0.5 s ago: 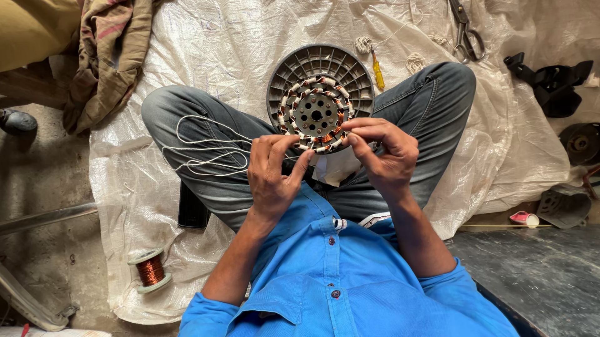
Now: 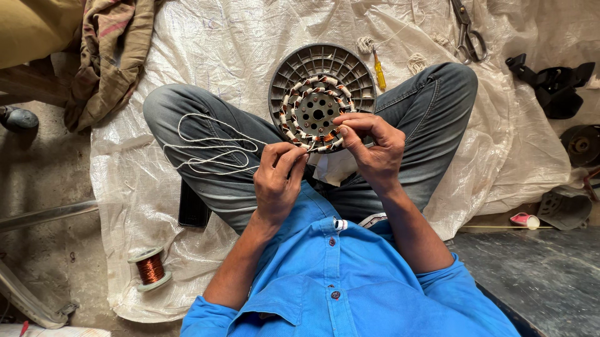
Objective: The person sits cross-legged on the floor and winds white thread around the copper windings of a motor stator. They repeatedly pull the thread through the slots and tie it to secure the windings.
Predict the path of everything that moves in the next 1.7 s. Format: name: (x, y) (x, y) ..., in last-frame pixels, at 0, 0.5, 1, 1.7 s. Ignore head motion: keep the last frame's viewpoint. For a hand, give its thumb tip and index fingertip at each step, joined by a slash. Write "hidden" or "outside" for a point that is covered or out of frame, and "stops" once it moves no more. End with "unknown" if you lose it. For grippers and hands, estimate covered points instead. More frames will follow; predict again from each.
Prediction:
right hand: (343, 128)/(343, 125) (336, 118)/(335, 115) (329, 116)/(328, 107) (332, 114)/(333, 107)

